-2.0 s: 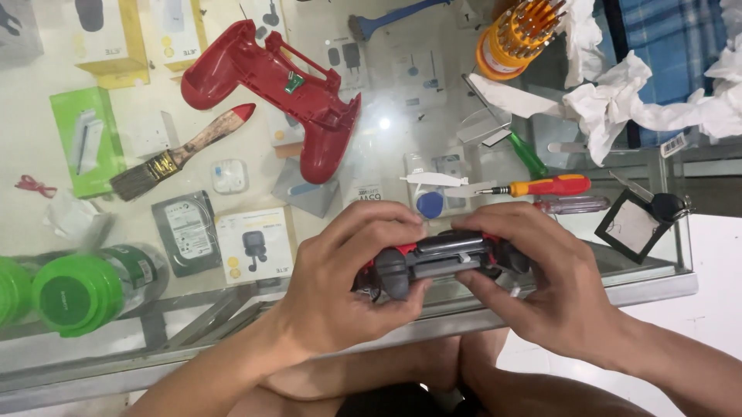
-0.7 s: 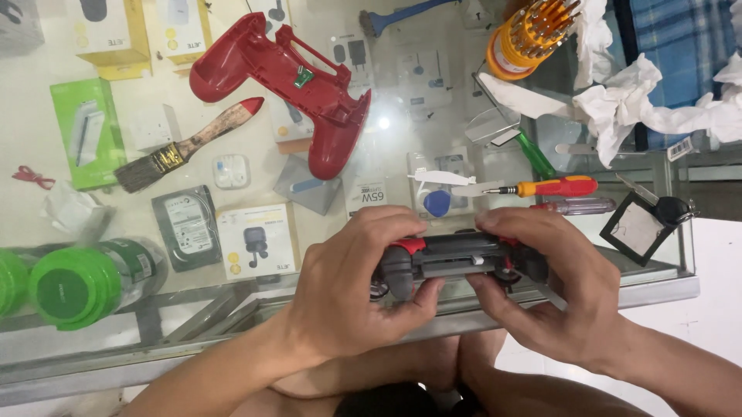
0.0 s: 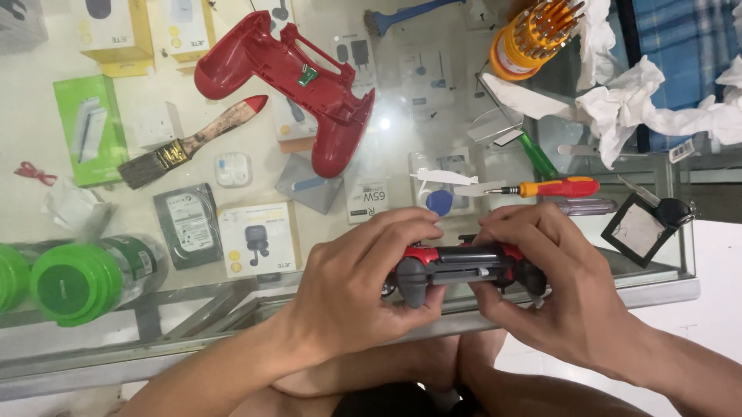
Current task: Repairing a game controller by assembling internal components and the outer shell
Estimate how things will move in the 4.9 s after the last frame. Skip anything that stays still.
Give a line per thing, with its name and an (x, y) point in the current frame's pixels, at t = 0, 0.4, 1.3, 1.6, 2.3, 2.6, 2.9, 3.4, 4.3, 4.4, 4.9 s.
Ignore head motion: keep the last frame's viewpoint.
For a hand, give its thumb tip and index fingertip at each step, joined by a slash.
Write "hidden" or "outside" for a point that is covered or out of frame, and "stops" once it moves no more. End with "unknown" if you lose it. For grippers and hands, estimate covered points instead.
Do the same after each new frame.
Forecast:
open red game controller with exposed circuit board and battery: (464, 266) (461, 266) (460, 258) (456, 255) (449, 255) (448, 253) (449, 254) (455, 237) (469, 230) (471, 229) (460, 240)
left hand: (437, 271)/(434, 232) (434, 278)/(426, 244) (437, 280)/(411, 225) (435, 281)/(410, 226) (426, 269)/(437, 227) (425, 262)/(436, 217) (428, 260)/(434, 216) (429, 291)/(420, 188) (390, 214)/(424, 177) (387, 210)/(426, 176) (429, 255)/(408, 185)
right hand: (483, 278)/(480, 238) (481, 279)/(478, 237) (480, 278)/(496, 229) (479, 274)/(489, 229) (496, 339)/(498, 209) (499, 338)/(498, 203) (498, 333)/(505, 203) (511, 319)/(539, 189) (581, 228)/(546, 174) (571, 229)/(545, 178) (553, 242)/(537, 198)

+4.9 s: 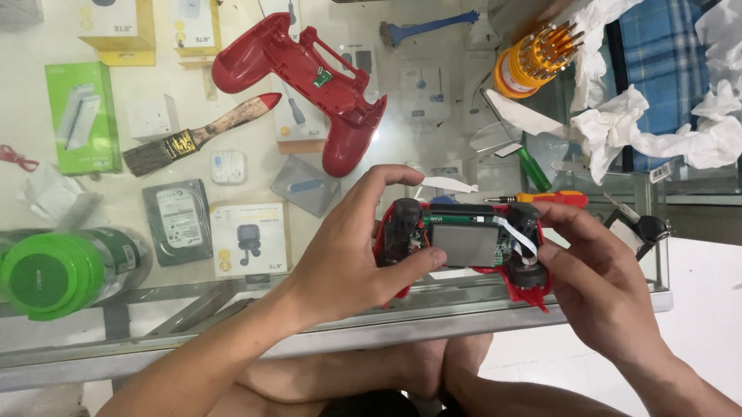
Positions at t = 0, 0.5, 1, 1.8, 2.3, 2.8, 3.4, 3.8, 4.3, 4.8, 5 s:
open red game controller with exposed circuit board and battery: (464, 243) (454, 245) (452, 245) (449, 247) (452, 252) (446, 250) (441, 245) (439, 245) stops
left hand: (439, 254)/(420, 188) (430, 249)/(384, 200) (429, 252)/(398, 203) (425, 253)/(402, 213) (424, 261)/(403, 216) (416, 255)/(396, 217) (407, 249)/(389, 213) (402, 255)/(393, 212) (398, 250)/(390, 214) (398, 251)/(391, 212) (401, 255)/(395, 213)
right hand: (547, 250)/(533, 209) (535, 263)/(525, 216) (533, 262)/(525, 217) (530, 261)/(522, 221) (531, 269)/(527, 224) (527, 261)/(519, 224) (534, 260)/(518, 228) (534, 271)/(521, 224) (531, 277)/(519, 223) (526, 272)/(514, 223) (526, 277)/(515, 229)

